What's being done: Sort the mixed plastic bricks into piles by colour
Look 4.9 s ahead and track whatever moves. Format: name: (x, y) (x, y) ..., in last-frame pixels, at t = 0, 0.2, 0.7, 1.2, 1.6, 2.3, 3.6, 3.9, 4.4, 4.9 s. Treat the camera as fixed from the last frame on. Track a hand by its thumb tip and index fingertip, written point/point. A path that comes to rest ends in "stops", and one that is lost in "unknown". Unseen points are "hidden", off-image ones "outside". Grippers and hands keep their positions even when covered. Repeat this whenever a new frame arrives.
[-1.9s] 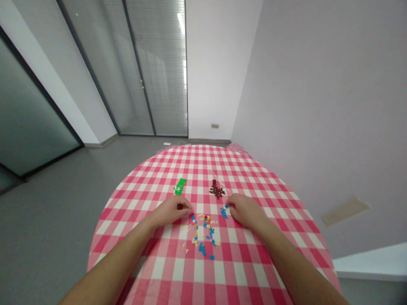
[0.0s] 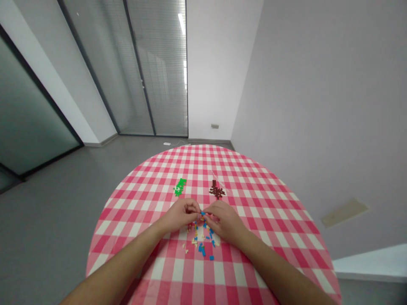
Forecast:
small blue brick: (203, 213) (208, 208) (227, 204) (223, 209) hidden hidden hidden hidden hidden hidden
left hand: (203, 217)/(200, 216) (200, 216)/(199, 216) (194, 215)/(196, 216) (191, 228)/(199, 225) (191, 226)/(197, 229) (190, 215)/(194, 218) stops
right hand: (205, 216)/(203, 216) (210, 210)/(208, 210) (230, 203)/(229, 207) (225, 207)/(225, 213) (207, 220)/(204, 223) (212, 223)/(207, 222) (214, 218)/(210, 221) (229, 204)/(224, 204) (233, 206)/(228, 204) (232, 206)/(226, 205)

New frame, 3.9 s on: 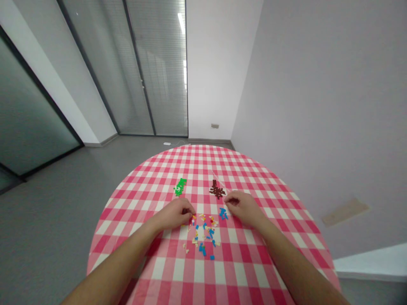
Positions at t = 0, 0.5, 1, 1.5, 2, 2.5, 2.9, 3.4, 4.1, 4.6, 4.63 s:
small blue brick: (193, 224) (193, 224) (193, 224) (194, 223) (198, 222) (202, 216) (203, 218) (230, 215) (226, 213) hidden hidden
small blue brick: (196, 227) (196, 227) (196, 227) (196, 227) (196, 227) (196, 227) (196, 227) (196, 227) (197, 226) (198, 213) (198, 212)
left hand: (189, 216)/(195, 218) (189, 215)/(195, 218) (189, 217)/(194, 217) (191, 226)/(196, 226) (196, 220)/(197, 225) (200, 215)/(199, 218) (198, 217)/(200, 218) (194, 224)/(197, 224) (197, 228)/(202, 228) (195, 217)/(199, 215) (196, 217)/(199, 215)
right hand: (230, 204)/(224, 203) (233, 206)/(228, 204) (232, 206)/(227, 205) (230, 208)/(225, 206) (227, 201)/(223, 200) (204, 216)/(203, 222) (209, 218)/(207, 220) (235, 215)/(233, 220) (229, 212)/(228, 217) (219, 208)/(217, 209) (218, 208)/(216, 210)

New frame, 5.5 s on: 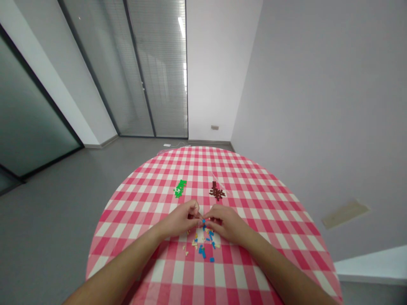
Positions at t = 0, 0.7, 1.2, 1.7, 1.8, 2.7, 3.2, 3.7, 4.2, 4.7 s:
small blue brick: (204, 222) (231, 212) (226, 214) hidden hidden hidden hidden hidden hidden hidden
small blue brick: hidden (205, 228) (205, 228) (204, 229) (204, 229) (199, 227) (201, 223) (205, 217) (204, 217) (224, 206)
left hand: (202, 222)/(194, 216) (196, 223)/(194, 223) (198, 233)/(202, 235) (202, 228)/(209, 231) (202, 229)/(206, 233) (196, 228)/(201, 232) (198, 223)/(202, 225) (201, 217)/(204, 218) (202, 217)/(204, 218) (202, 211)/(205, 210)
right hand: (207, 223)/(202, 220) (235, 211)/(233, 214) (229, 215)/(228, 217) (229, 214)/(229, 217) (228, 214)/(229, 217) (228, 212)/(230, 217) (225, 201)/(223, 203) (207, 215)/(205, 206) (206, 219)/(203, 206) (227, 208)/(222, 195)

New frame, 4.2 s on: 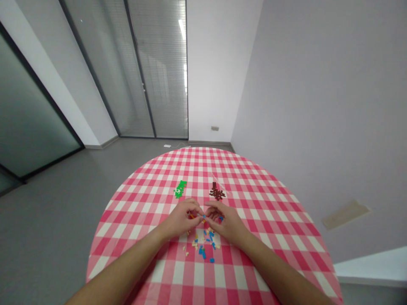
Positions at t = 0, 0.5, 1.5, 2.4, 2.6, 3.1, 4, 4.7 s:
small blue brick: (204, 218) (224, 207) hidden hidden hidden hidden hidden hidden
pile of mixed-colour bricks: (204, 240) (204, 240) (204, 240) (203, 240) (201, 237) (201, 235) (202, 231) (203, 228)
left hand: (202, 218)/(204, 219) (202, 212)/(205, 211) (196, 242)/(193, 235) (186, 261)/(206, 220) (188, 257)/(208, 220) (182, 254)/(198, 220) (201, 244)/(195, 229) (194, 237)/(188, 228)
right hand: (206, 220)/(203, 206) (227, 208)/(222, 196) (216, 234)/(211, 241) (213, 258)/(203, 228) (207, 234)/(202, 223) (207, 250)/(199, 220) (209, 234)/(214, 234) (207, 247)/(210, 249)

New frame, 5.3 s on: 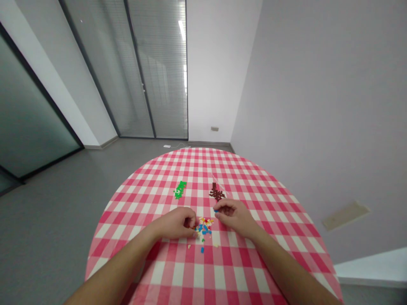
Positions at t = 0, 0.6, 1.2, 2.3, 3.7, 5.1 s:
small blue brick: (216, 211) (228, 208) (226, 215) hidden hidden hidden
small blue brick: hidden hidden (205, 227) (205, 227) (211, 210) (224, 211)
left hand: (196, 236)/(188, 229) (196, 236)/(187, 228) (195, 231)/(196, 229) (191, 227)/(196, 231) (194, 223)/(196, 224) (196, 233)/(198, 227)
right hand: (216, 214)/(214, 211) (231, 211)/(226, 208) (230, 215)/(226, 217) (209, 227)/(212, 232) (214, 211)/(210, 212) (228, 209)/(223, 212)

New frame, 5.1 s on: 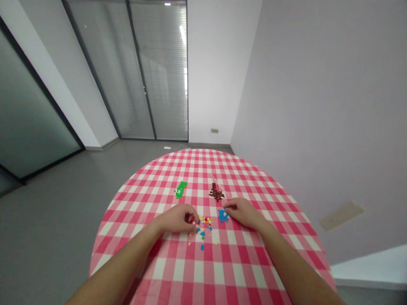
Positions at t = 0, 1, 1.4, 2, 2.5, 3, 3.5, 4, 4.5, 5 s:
small blue brick: hidden (203, 224) (203, 222) (212, 213) (228, 213) (225, 213) hidden hidden hidden hidden
small blue brick: hidden hidden (198, 230) (198, 230) (198, 230) (198, 230) (201, 230) (202, 219) (211, 207) (216, 204)
left hand: (196, 231)/(198, 226) (198, 228)/(200, 228) (203, 223)/(202, 227) (202, 222)/(201, 226) (194, 234)/(194, 230) (194, 232)/(202, 231) (195, 231)/(198, 236) (197, 220)/(200, 221) (194, 211)/(199, 214) (192, 209)/(197, 213)
right hand: (227, 208)/(223, 212) (211, 226)/(210, 223) (206, 225)/(211, 225) (216, 216)/(219, 215) (234, 214)/(236, 212) (230, 211)/(231, 212) (230, 209)/(230, 210) (205, 223)/(206, 224) (214, 209)/(215, 212) (220, 207)/(220, 209)

